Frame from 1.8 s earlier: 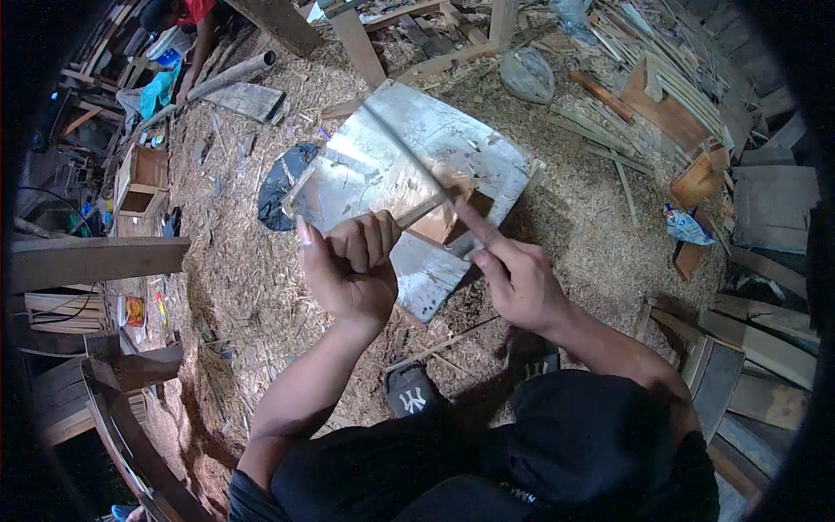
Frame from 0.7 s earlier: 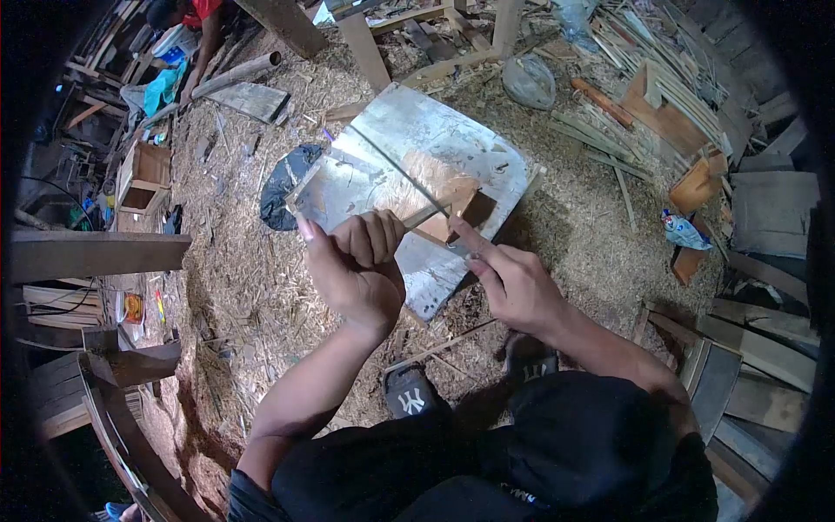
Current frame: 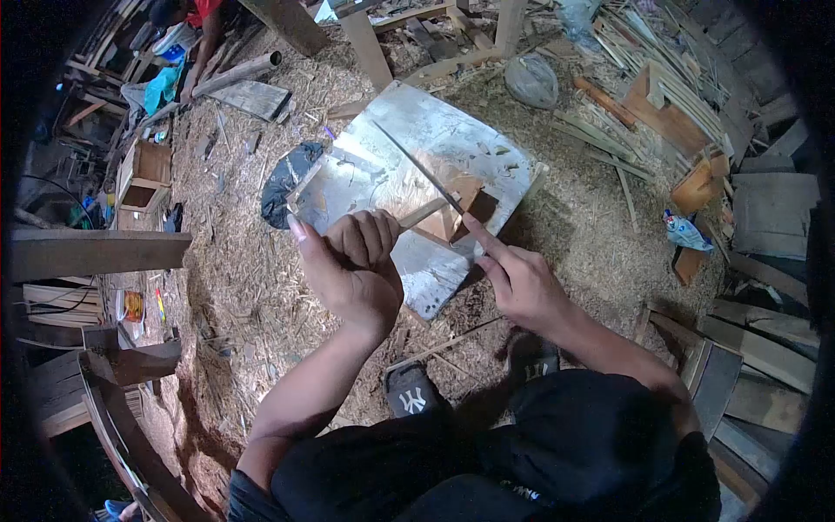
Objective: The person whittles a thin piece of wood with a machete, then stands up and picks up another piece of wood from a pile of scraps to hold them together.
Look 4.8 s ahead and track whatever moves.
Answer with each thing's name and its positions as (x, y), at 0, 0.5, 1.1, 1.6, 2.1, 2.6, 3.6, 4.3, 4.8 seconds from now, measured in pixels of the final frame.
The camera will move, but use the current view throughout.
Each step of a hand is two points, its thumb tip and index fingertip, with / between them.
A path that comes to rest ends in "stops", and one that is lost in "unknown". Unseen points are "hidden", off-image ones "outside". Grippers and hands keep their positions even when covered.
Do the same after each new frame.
machete with black handle: (441, 189) (442, 197) (430, 202) (429, 210) (442, 219) (395, 264) (427, 219) (418, 239) (412, 242)
thin wooden strip: (402, 224) (400, 230) (397, 232) (384, 254) (401, 257) (415, 238) (416, 238) (409, 236) (410, 242)
left hand: (285, 221)/(350, 269) (277, 267)/(363, 277) (278, 265)/(350, 296) (330, 273)/(353, 274) (378, 288)/(388, 311) (393, 270)/(405, 282) (400, 268)/(400, 285) (399, 263)/(387, 281) (400, 273)/(386, 285)
right hand: (485, 261)/(472, 209) (484, 269)/(471, 215) (482, 271)/(460, 225) (487, 268)/(462, 226) (482, 262)/(492, 240) (467, 297)/(434, 267) (488, 247)/(458, 220) (475, 256)/(440, 234) (475, 255)/(443, 236)

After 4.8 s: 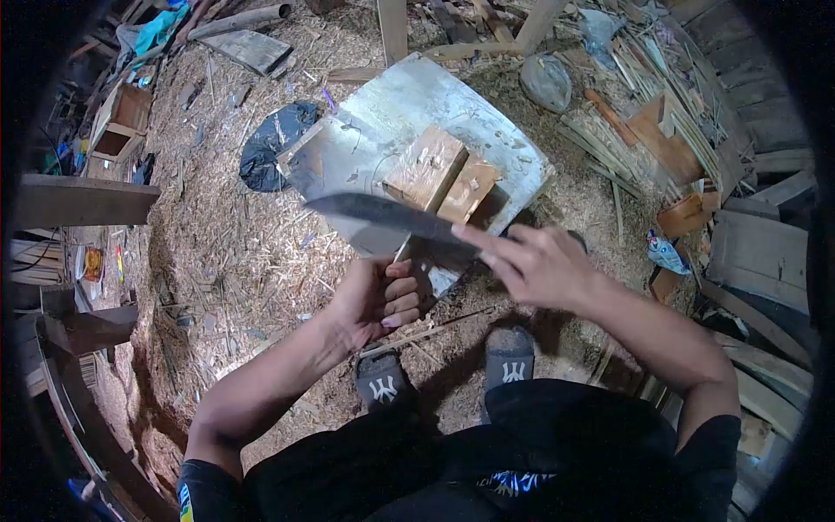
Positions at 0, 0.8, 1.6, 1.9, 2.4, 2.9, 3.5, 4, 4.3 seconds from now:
machete with black handle: (425, 224) (485, 149) (441, 216) (427, 226) (454, 187) (458, 187) (488, 163) (461, 199) (429, 233)
left hand: (402, 255)/(388, 268) (400, 253)/(396, 273) (417, 256)/(408, 274) (412, 247)/(402, 255) (408, 256)/(397, 264) (413, 248)/(400, 267) (412, 251)/(399, 271) (413, 249)/(400, 274) (410, 245)/(410, 270)
right hand: (491, 248)/(461, 223) (533, 200)/(517, 161) (497, 257)/(470, 223) (493, 266)/(464, 228) (504, 231)/(481, 197) (508, 232)/(487, 194) (523, 208)/(510, 172) (507, 243)/(488, 206) (489, 267)/(463, 234)

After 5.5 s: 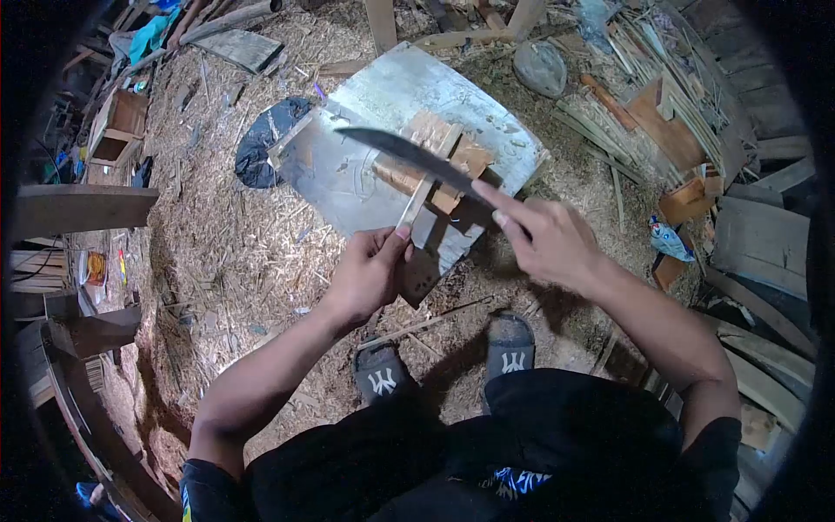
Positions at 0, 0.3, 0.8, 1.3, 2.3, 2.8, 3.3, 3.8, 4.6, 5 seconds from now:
machete with black handle: (447, 174) (446, 189) (457, 179) (443, 194) (455, 205) (470, 192) (490, 156) (455, 181) (451, 180) (458, 165)
left hand: (404, 223)/(406, 257) (408, 225)/(410, 261) (408, 228)/(404, 261) (407, 224)/(408, 258) (408, 228)/(404, 262) (401, 233)/(402, 264) (391, 242)/(393, 276) (386, 244)/(393, 283) (404, 222)/(415, 249) (407, 230)/(416, 252)
right hand: (503, 218)/(478, 178) (504, 227)/(479, 191) (514, 214)/(492, 178) (507, 236)/(479, 202) (522, 221)/(496, 191) (530, 225)/(502, 193) (537, 200)/(520, 164) (513, 219)/(489, 183) (512, 215)/(487, 182) (511, 207)/(492, 172)

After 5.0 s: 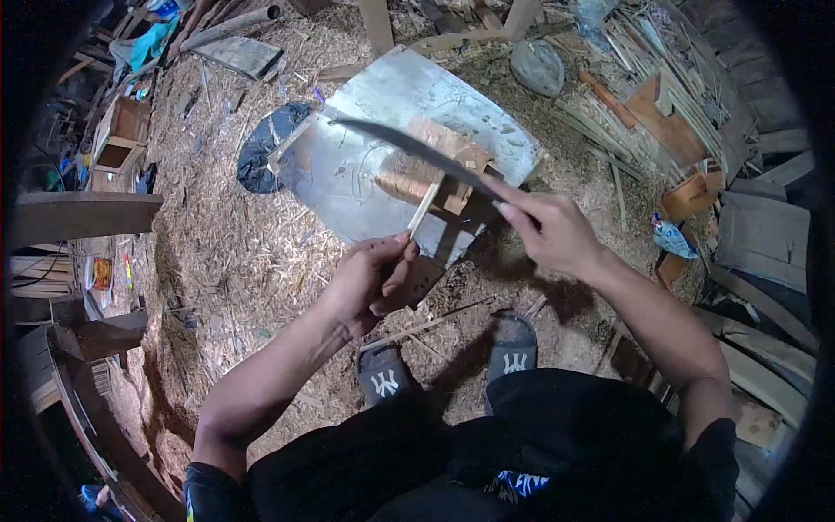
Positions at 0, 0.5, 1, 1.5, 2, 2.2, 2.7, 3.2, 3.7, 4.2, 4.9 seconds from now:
machete with black handle: (453, 167) (440, 183) (460, 167) (445, 196) (443, 196) (448, 190) (461, 168) (476, 146) (521, 134) (528, 128) (537, 140)
thin wooden strip: (421, 213) (415, 221) (417, 221) (424, 220) (420, 218) (421, 216) (420, 222) (418, 219) (442, 222) (444, 219) (446, 214)
left hand: (403, 232)/(411, 254) (398, 235)/(398, 253) (399, 236)/(400, 255) (407, 236)/(415, 260) (406, 229)/(415, 252) (404, 230)/(414, 253) (402, 232)/(401, 253) (406, 230)/(421, 254) (426, 237)/(435, 268) (424, 238)/(431, 269) (424, 231)/(435, 263)
right hand: (507, 207)/(487, 173) (502, 217)/(475, 183) (509, 209)/(487, 177) (501, 227)/(476, 193) (503, 225)/(475, 193) (507, 224)/(483, 191) (515, 205)/(494, 175) (518, 197)/(509, 176) (495, 167)/(497, 171) (498, 161)/(500, 156) (506, 164)/(506, 158)

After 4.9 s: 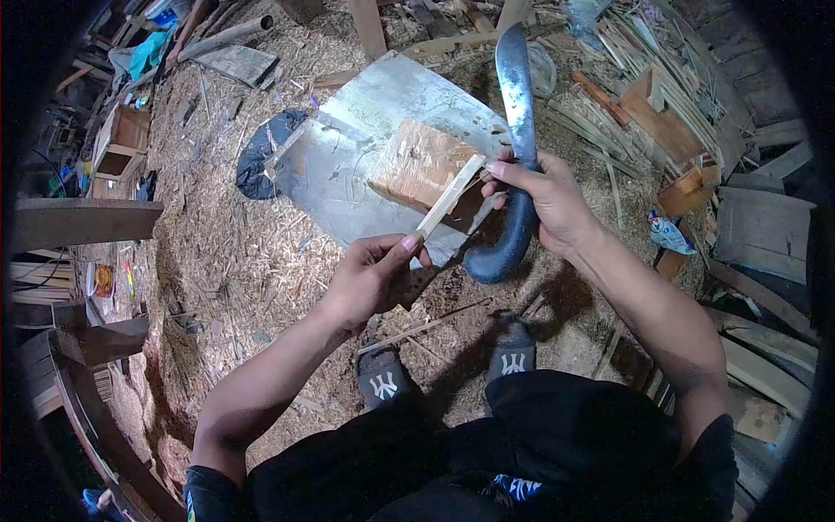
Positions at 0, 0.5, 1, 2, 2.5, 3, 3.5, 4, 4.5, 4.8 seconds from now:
machete with black handle: (523, 138) (530, 142) (535, 146) (543, 47) (541, 40) (489, 51) (446, 82) (441, 127) (448, 139) (452, 143)
thin wooden strip: (436, 214) (427, 209) (406, 197) (434, 151) (417, 98) (407, 101) (414, 108) (420, 114) (423, 123) (424, 126)
left hand: (414, 231)/(426, 263) (410, 226)/(422, 256) (394, 207)/(418, 221) (437, 127)/(449, 118) (406, 56)/(401, 60) (384, 64)/(376, 67) (389, 75)/(381, 77) (393, 81)/(385, 85) (391, 91)/(381, 91) (400, 100)/(382, 104)
right hand: (494, 163)/(494, 157) (498, 173)/(501, 167) (504, 180)/(508, 171) (508, 77)/(511, 68) (527, 59)/(513, 53) (539, 135)/(524, 56) (513, 169)/(481, 94) (503, 207)/(475, 148) (499, 216)/(476, 143) (505, 216)/(481, 146)

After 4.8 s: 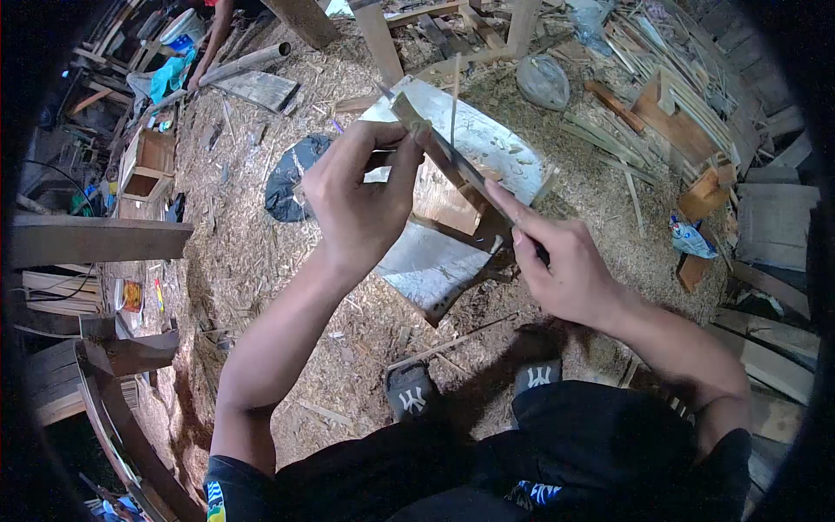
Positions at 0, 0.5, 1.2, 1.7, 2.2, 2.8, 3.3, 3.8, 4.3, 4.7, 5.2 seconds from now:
machete with black handle: (467, 170) (454, 160) (473, 186) (450, 183) (446, 190) (448, 185) (431, 199) (435, 200) (466, 190) (431, 204) (465, 191)
thin wooden strip: (440, 157) (432, 155) (431, 162) (403, 196) (395, 200) (401, 211) (397, 215) (397, 214) (401, 210) (410, 223) (421, 238)
left hand: (417, 133)/(400, 138) (412, 131)/(394, 141) (409, 138)/(394, 149) (374, 200)/(366, 188) (349, 198)/(348, 199) (375, 212)/(361, 221) (371, 216)/(358, 230) (374, 215)/(362, 226) (376, 208)/(364, 223) (388, 239)/(381, 237) (407, 257)/(399, 255)
right hand: (521, 236)/(494, 172) (512, 236)/(483, 171) (529, 253)/(502, 199) (508, 251)/(479, 190) (502, 259)/(475, 198) (508, 264)/(483, 199) (498, 279)/(467, 219) (504, 279)/(476, 213) (517, 262)/(495, 196) (505, 280)/(469, 222) (519, 269)/(488, 214)

